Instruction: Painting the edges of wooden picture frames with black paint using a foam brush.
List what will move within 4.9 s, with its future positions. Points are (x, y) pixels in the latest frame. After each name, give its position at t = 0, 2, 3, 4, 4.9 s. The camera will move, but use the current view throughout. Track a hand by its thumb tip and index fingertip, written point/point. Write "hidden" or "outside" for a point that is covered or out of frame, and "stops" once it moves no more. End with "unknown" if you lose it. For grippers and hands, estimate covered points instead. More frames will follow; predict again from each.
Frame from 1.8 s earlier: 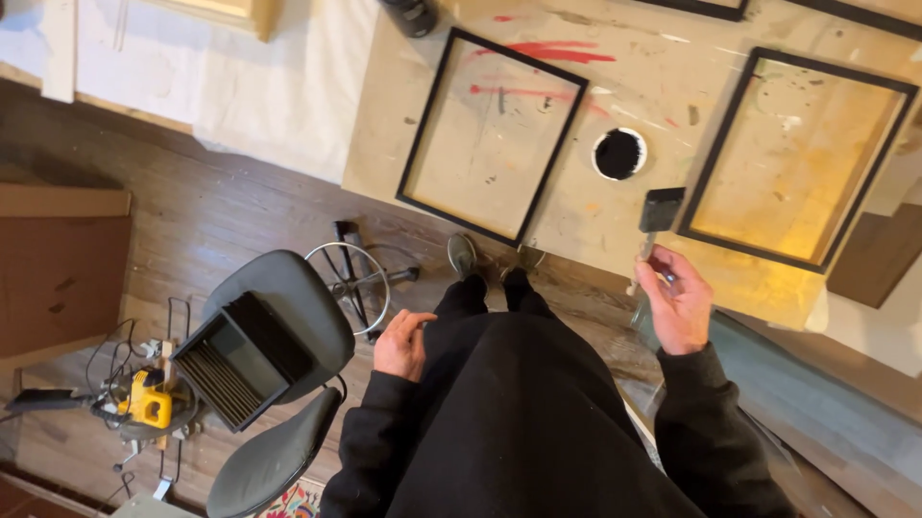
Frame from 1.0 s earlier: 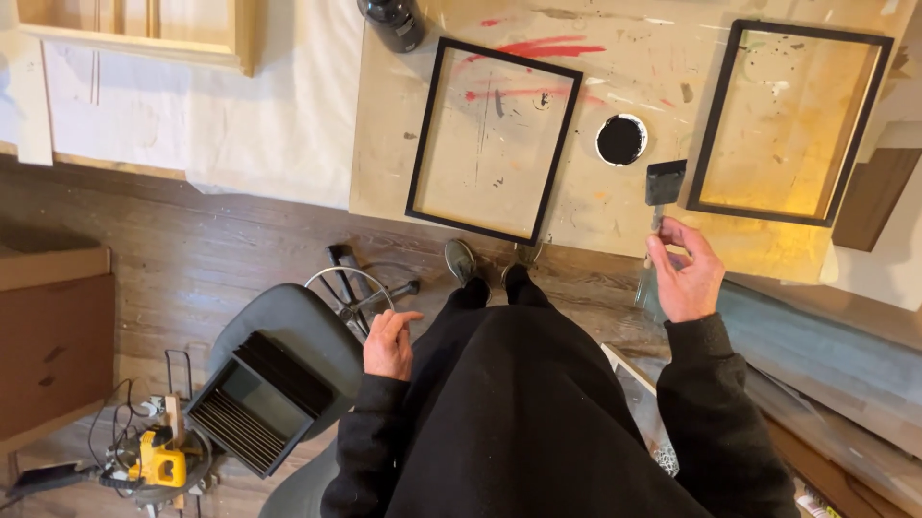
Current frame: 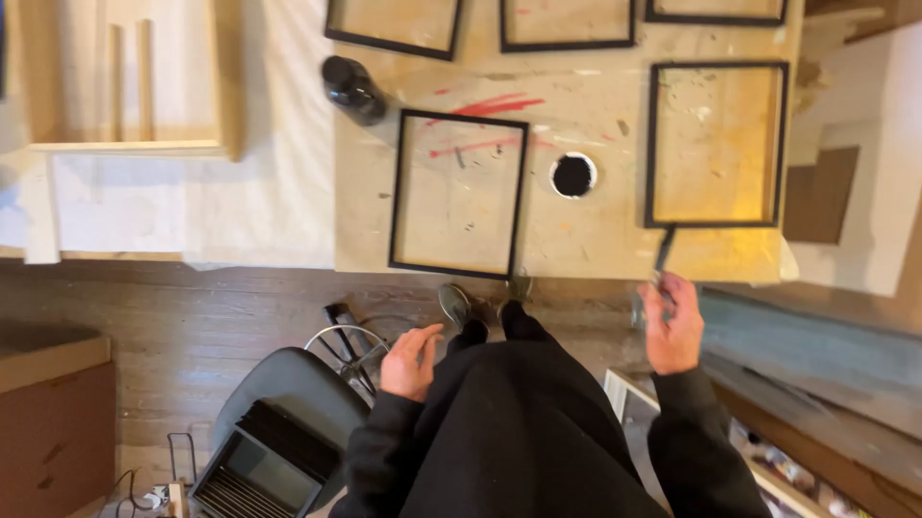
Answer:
foam brush: (660, 268) hidden (792, 271) (793, 276) (793, 229)
black picture frame: (568, 17) (568, 17) outside outside outside
left hand: (432, 338)/(438, 326) outside outside outside outside

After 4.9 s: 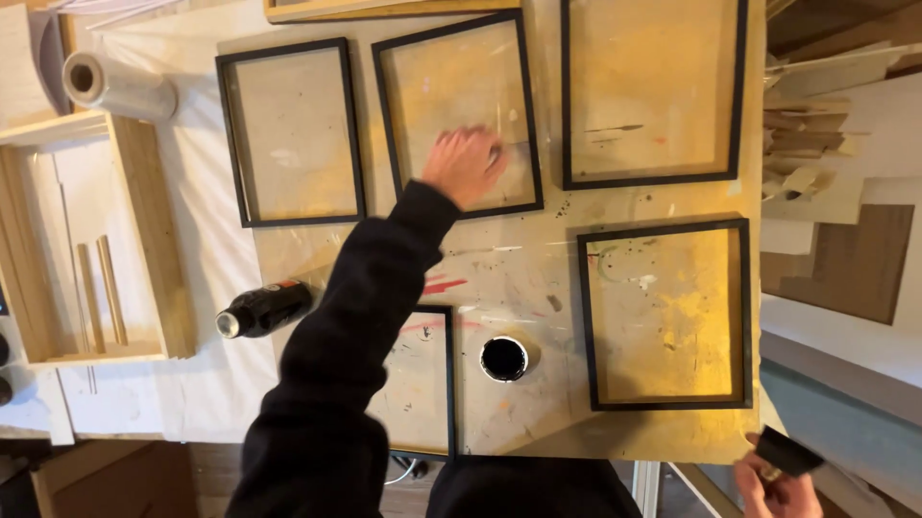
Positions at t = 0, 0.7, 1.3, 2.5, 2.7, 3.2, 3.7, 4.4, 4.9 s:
foam brush: (775, 468) (751, 480) (760, 485) (774, 501) (795, 516) outside (716, 472) (535, 444) (541, 437)
black picture frame: (666, 315) (666, 315) (666, 315) (670, 324) (670, 320) (677, 347) stops
black picture frame: (458, 115) (450, 127) (441, 155) stops
left hand: (503, 151)/(489, 154) (435, 167)/(405, 156) (495, 160)/(483, 137) (705, 324)/(708, 294) (695, 319)/(705, 297) (678, 354)/(680, 325) (603, 477)/(601, 449) outside outside/(487, 509)
right hand: (735, 475)/(755, 454) (724, 470)/(738, 450) (732, 482)/(747, 456) (742, 490)/(758, 459) (755, 501)/(771, 474) (733, 491)/(740, 472) (692, 470)/(686, 449) (548, 451)/(555, 433) (567, 433)/(583, 411)

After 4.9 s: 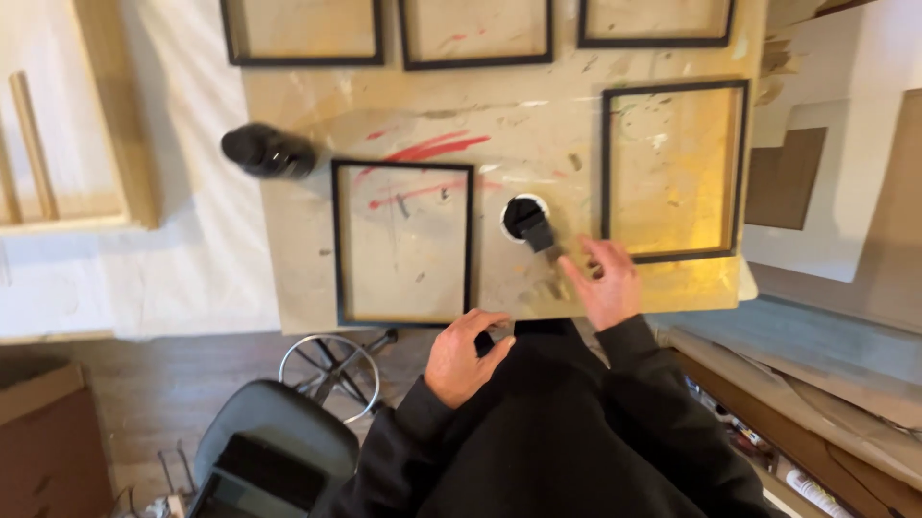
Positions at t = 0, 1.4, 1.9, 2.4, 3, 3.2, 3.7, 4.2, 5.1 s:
black picture frame: (674, 171) (674, 171) (674, 171) (674, 171) (649, 164) (647, 176) (672, 136) (662, 114) (704, 127)
black picture frame: (657, 14) outside outside outside stops
black picture frame: (477, 23) (477, 23) (477, 23) (477, 23) (477, 23) (477, 23) (477, 23) (477, 23) outside
left hand: (510, 342)/(506, 319) (676, 22)/outside outside (692, 61)/(701, 22) (629, 212)/(619, 165) (632, 225)/(618, 175) (716, 216)/(674, 182) (716, 180)/(667, 160) (448, 39)/(405, 7)
right hand: (572, 254)/(587, 231) outside unknown

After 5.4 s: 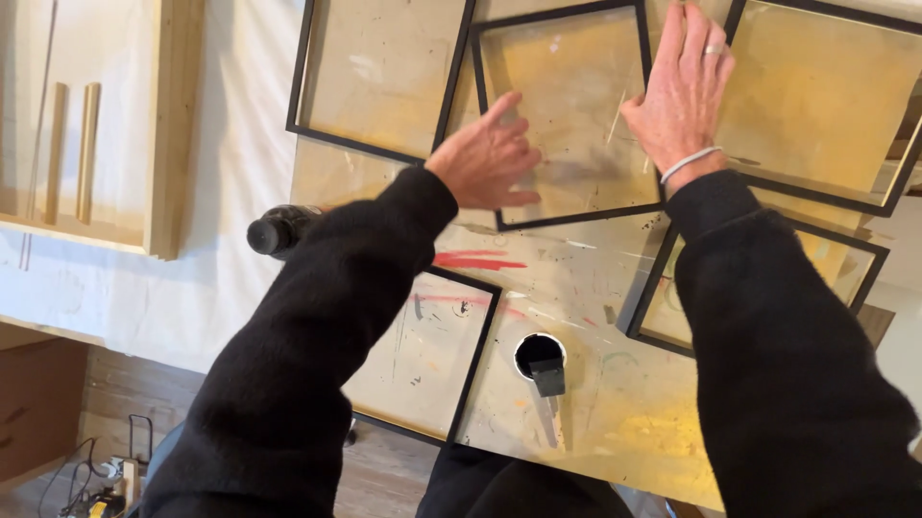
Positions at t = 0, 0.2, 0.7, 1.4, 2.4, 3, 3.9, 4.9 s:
black paint bottle: (282, 230) (282, 230) (282, 230) (282, 230) (282, 230) (282, 230) (254, 235) (305, 220)
black picture frame: (569, 115) (568, 125) (577, 117) (574, 108) (537, 110) stops
black picture frame: (380, 60) (380, 60) (380, 60) (380, 60) (358, 56) (357, 56) (288, 115) hidden
left hand: (538, 198)/(511, 153) (566, 229)/(538, 183) (609, 229)/(578, 194) (617, 203)/(582, 176) (269, 57)/(271, 53) (273, 47)/(272, 47) (265, 282)/(232, 212) (304, 321)/(245, 281)
right hand: (645, 94)/(683, 7) (652, 81)/outside (623, 24)/outside (605, 11)/outside (412, 76)/outside (432, 68)/outside (457, 359)/(496, 320) (451, 460)/(463, 440)

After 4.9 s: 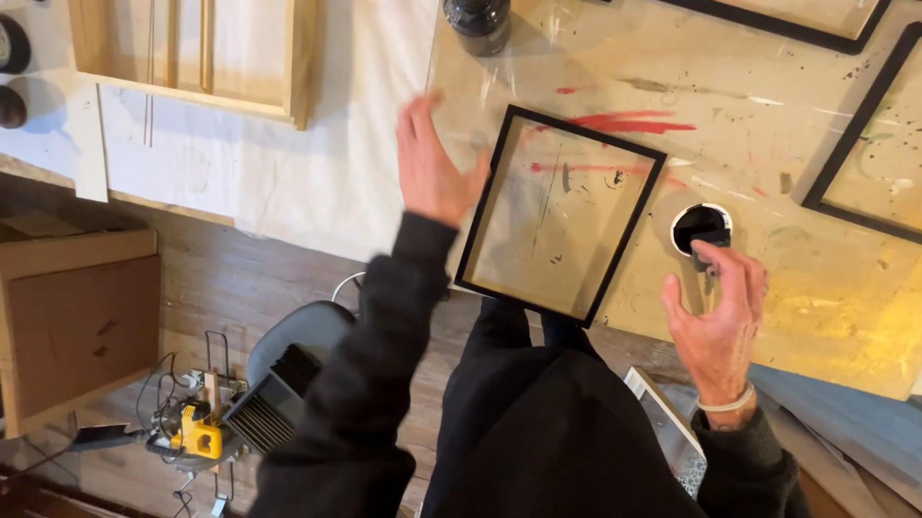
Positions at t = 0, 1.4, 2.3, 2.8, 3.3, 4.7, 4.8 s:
foam brush: (710, 270) (710, 270) (710, 270) (710, 270) (710, 270) (763, 348) (774, 359)
white cup of black paint: (702, 230) (702, 230) (702, 230) (702, 230) (702, 230) (663, 224) (663, 224)
black picture frame: (560, 216) (561, 216) (557, 222) (558, 224) (513, 213) (553, 263) (553, 263)
left hand: (485, 147)/(437, 88) (489, 225)/(460, 172) (480, 195)/(480, 134) (467, 191)/(484, 124) (420, 182)/(428, 107) (695, 272)/(697, 202) (701, 270)/(704, 204)
right hand: (668, 276)/(696, 242) (650, 339)/(657, 325) (645, 338)/(655, 322) (645, 338)/(654, 319) (647, 341)/(657, 321) (784, 390)/(801, 387) (798, 403)/(816, 402)

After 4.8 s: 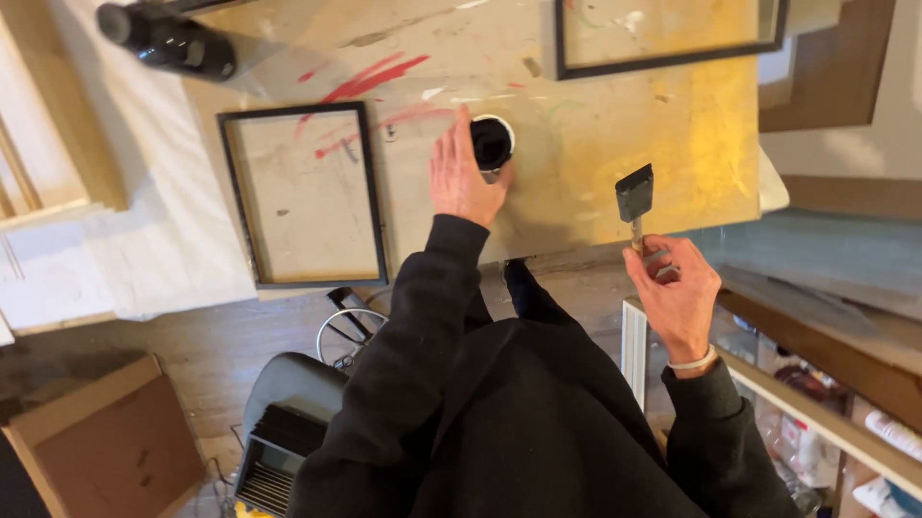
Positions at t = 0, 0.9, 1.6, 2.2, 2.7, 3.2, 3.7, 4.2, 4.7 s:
foam brush: (637, 223) (707, 243) (603, 250) (521, 252) (461, 253) (529, 252) outside outside outside
white cup of black paint: (488, 144) (654, 152) hidden hidden hidden (759, 88) stops
black picture frame with bare wood edge: hidden hidden hidden (255, 467) (259, 472) (253, 501) (587, 337) (680, 210) (667, 219)
left hand: (510, 169)/(463, 105) (650, 186)/(647, 115) (364, 332)/(369, 337) (284, 483)/(266, 497) (295, 501)/(289, 503) outside (564, 480)/(531, 484) (643, 339)/(627, 342) (643, 336)/(616, 334)
right hand: (629, 251)/(645, 242) (684, 267)/(701, 266) (615, 259)/(620, 249) (515, 271)/(512, 256) (495, 278)/(494, 262) (553, 265)/(560, 251) outside outside outside

